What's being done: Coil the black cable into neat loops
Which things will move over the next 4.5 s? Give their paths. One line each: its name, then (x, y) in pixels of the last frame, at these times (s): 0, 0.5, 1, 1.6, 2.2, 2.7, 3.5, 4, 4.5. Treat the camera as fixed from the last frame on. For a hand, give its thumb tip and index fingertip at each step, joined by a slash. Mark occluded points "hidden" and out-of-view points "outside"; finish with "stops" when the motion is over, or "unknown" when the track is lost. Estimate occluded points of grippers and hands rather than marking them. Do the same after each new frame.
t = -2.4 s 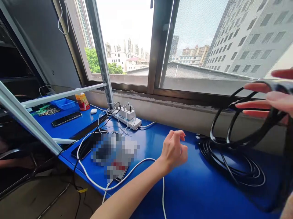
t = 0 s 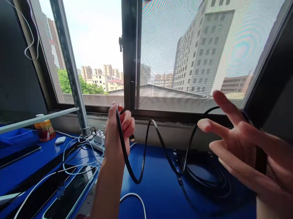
black HDMI cable: (172, 149) (162, 151) (164, 146) (161, 141) (188, 138) (199, 132) (173, 133) (196, 140) (192, 140)
left hand: (117, 95)/(124, 110) (130, 96)/(141, 103) (147, 94)/(144, 95) (165, 105)/(154, 118) (169, 115)/(145, 100) (165, 119)/(166, 111) (158, 108)/(140, 130) (168, 126)/(168, 138) (185, 141)/(183, 158)

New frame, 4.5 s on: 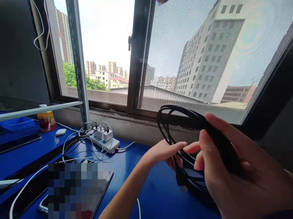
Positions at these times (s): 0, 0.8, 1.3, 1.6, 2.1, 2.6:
black HDMI cable: (195, 143) (198, 140) (200, 132) (200, 129) (187, 124) (174, 125)
left hand: (186, 144)/(183, 161) (191, 143)/(183, 180) (179, 142)/(183, 172) (179, 131)/(184, 142) (163, 110)/(160, 121) (158, 110)/(153, 120)
right hand: (197, 135)/(200, 120) (207, 134)/(217, 121) (238, 131)/(253, 108) (237, 130)/(256, 106) (203, 115)/(228, 104) (188, 119)/(196, 107)

